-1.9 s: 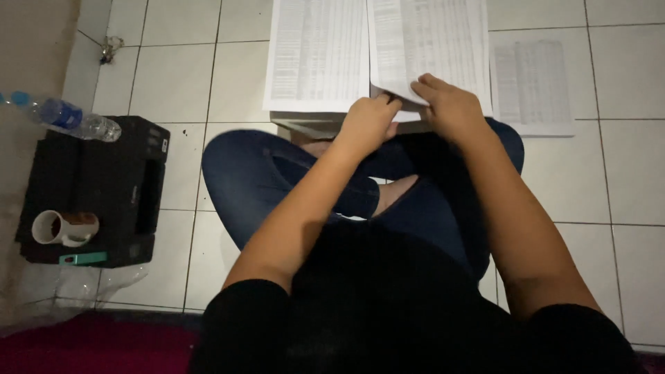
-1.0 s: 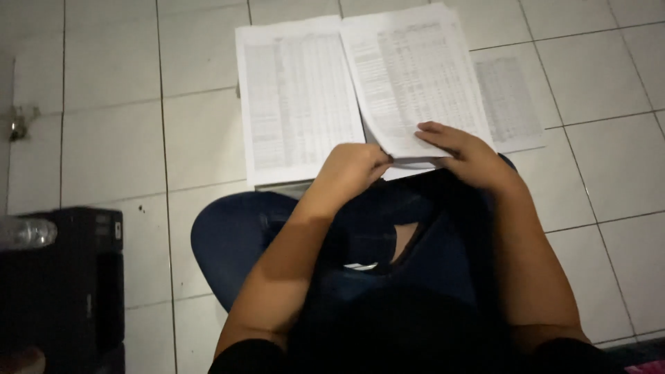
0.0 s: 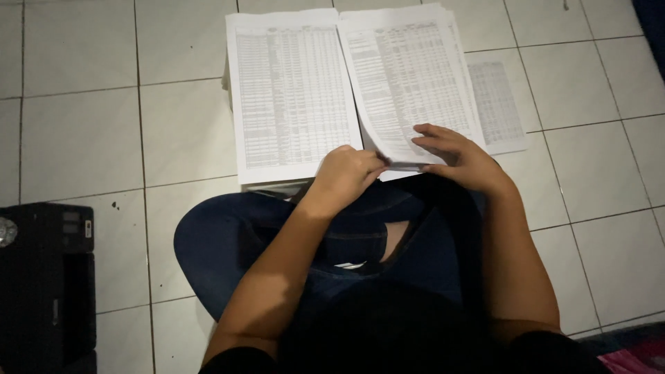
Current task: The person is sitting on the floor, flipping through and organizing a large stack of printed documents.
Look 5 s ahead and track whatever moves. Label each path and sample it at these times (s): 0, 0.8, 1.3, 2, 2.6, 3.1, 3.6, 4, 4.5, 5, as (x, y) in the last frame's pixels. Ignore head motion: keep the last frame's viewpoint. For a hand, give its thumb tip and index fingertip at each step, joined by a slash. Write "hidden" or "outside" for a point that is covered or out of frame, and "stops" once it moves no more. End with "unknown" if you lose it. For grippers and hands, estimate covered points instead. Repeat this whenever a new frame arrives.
bunch of printed sheets: (409, 88) (408, 84) (403, 77) (295, 81) (287, 89) (496, 72) (416, 83) (414, 75) (414, 78) (414, 82)
left hand: (384, 168)/(383, 172) (393, 163)/(392, 163) (243, 126)/(228, 127) (297, 188)/(278, 151) (281, 154)/(279, 157) (393, 174)/(392, 158) (387, 175)/(392, 159) (389, 181)/(390, 162) (384, 179)/(389, 158) (400, 175)/(384, 163)
right hand: (424, 174)/(414, 141) (418, 177)/(412, 139) (444, 128)/(444, 138) (330, 142)/(305, 129) (286, 174)/(285, 148) (542, 84)/(529, 106) (435, 145)/(418, 134) (443, 147)/(419, 130) (441, 147)/(419, 131) (442, 155)/(419, 130)

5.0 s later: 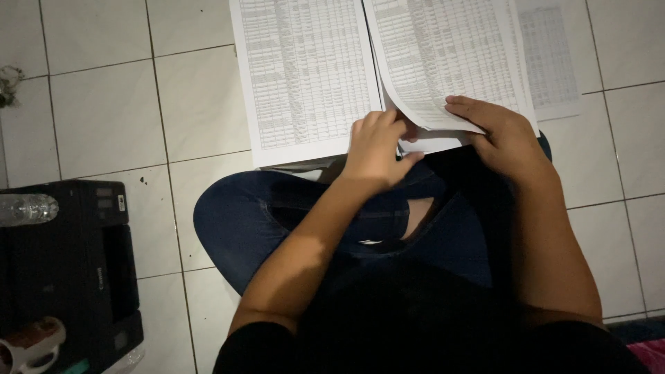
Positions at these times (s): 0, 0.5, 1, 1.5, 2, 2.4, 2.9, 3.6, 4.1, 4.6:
bunch of printed sheets: (445, 46) (444, 41) (443, 52) (444, 52) (442, 53) (442, 48) (444, 43) (385, 15) (325, 49) (328, 54)
left hand: (423, 156)/(405, 142) (409, 146)/(410, 143) (405, 144)/(406, 142) (405, 141)/(408, 137) (407, 144)/(410, 141) (412, 139)/(413, 138) (416, 136)/(420, 133) (280, 174)/(270, 149) (294, 167)/(285, 143) (303, 176)/(275, 138)
right hand: (473, 134)/(448, 105) (471, 128)/(449, 106) (463, 143)/(448, 111) (452, 150)/(447, 110) (454, 145)/(446, 110) (470, 121)/(468, 117) (465, 133)/(450, 108) (448, 93)/(415, 58) (351, 136)/(331, 122) (348, 141)/(334, 128)

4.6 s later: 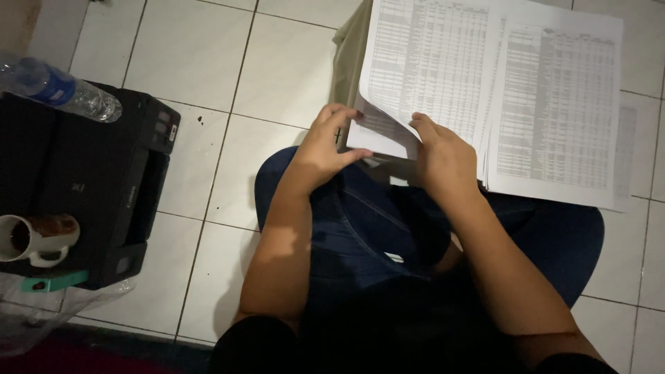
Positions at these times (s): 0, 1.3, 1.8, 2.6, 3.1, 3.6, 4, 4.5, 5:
bunch of printed sheets: (433, 60) (434, 66) (431, 68) (438, 70) (439, 72) (437, 72) (439, 67) (374, 54) (573, 101)
left hand: (372, 157)/(358, 117) (354, 148)/(349, 93) (359, 144)/(354, 95) (370, 128)/(370, 117) (376, 126)/(366, 120) (367, 127)/(368, 106) (372, 135)/(374, 133) (308, 100)/(310, 100) (422, 172)/(425, 151)
right hand: (421, 140)/(413, 125) (418, 142)/(413, 128) (418, 144)/(412, 130) (425, 136)/(426, 134) (427, 133)/(427, 136) (426, 134)/(426, 136) (425, 134)/(422, 127) (372, 120)/(370, 122) (571, 137)/(559, 139)

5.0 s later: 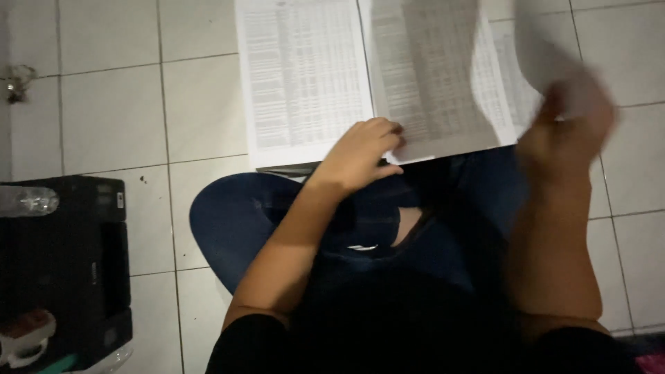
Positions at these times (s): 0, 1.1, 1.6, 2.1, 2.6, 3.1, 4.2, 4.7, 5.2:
bunch of printed sheets: (551, 52) (422, 61) (302, 41) (291, 71) (293, 60) (481, 32) (428, 49) (427, 51) (426, 54)
left hand: (402, 173)/(398, 150) (395, 140)/(402, 134) (299, 168)/(286, 145) (285, 158)/(286, 158) (280, 137)/(278, 128) (408, 149)/(401, 146) (396, 164)/(408, 145) (407, 159)/(406, 150) (396, 170)/(401, 148)
right hand: (559, 95)/(546, 102) (446, 143)/(433, 118) (338, 103)/(318, 81) (307, 144)/(293, 128) (313, 135)/(304, 120) (507, 76)/(503, 58) (458, 121)/(437, 108) stops

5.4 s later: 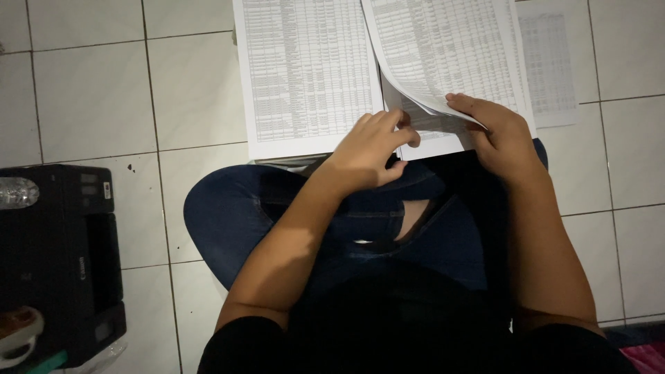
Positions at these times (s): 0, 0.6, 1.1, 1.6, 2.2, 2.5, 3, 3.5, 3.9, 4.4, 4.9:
bunch of printed sheets: (445, 44) (445, 45) (446, 47) (446, 45) (446, 43) (442, 42) (347, 5) (294, 50) (386, 16) (455, 36) (442, 47)
left hand: (403, 165)/(413, 142) (404, 163)/(415, 144) (416, 159)/(410, 150) (416, 148)/(418, 152) (424, 136)/(430, 135) (426, 128)/(431, 124) (301, 162)/(285, 129) (285, 147)/(285, 148) (366, 145)/(374, 143) (407, 150)/(413, 149) (418, 144)/(415, 141)
right hand: (473, 122)/(448, 104) (477, 122)/(449, 102) (488, 135)/(451, 102) (483, 129)/(451, 100) (470, 129)/(452, 101) (455, 139)/(447, 105) (396, 84)/(380, 43) (297, 144)/(293, 116) (428, 71)/(428, 42) (477, 133)/(458, 88) (462, 134)/(443, 115)

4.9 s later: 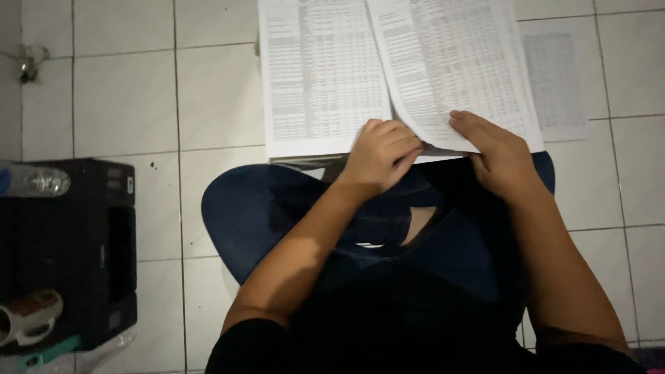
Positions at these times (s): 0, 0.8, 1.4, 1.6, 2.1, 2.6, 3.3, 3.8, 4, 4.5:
bunch of printed sheets: (449, 62) (321, 22) (323, 45) (411, 28) (456, 50) (450, 55) (321, 54) (349, 41) (472, 37) (453, 53)
left hand: (424, 151)/(421, 148) (302, 155)/(294, 140) (294, 126)/(300, 117) (390, 146)/(390, 136) (435, 166)/(419, 153) (413, 139)/(415, 139) (305, 146)/(304, 144) (317, 122)/(324, 103) (419, 139)/(412, 140) (438, 162)/(425, 154)
right hand: (468, 144)/(449, 125) (372, 90)/(339, 63) (339, 117)/(332, 108) (447, 81)/(449, 72) (490, 139)/(458, 106) (490, 137)/(481, 118) (345, 125)/(325, 110) (382, 71)/(393, 77) (560, 39)/(571, 40) (487, 142)/(463, 110)

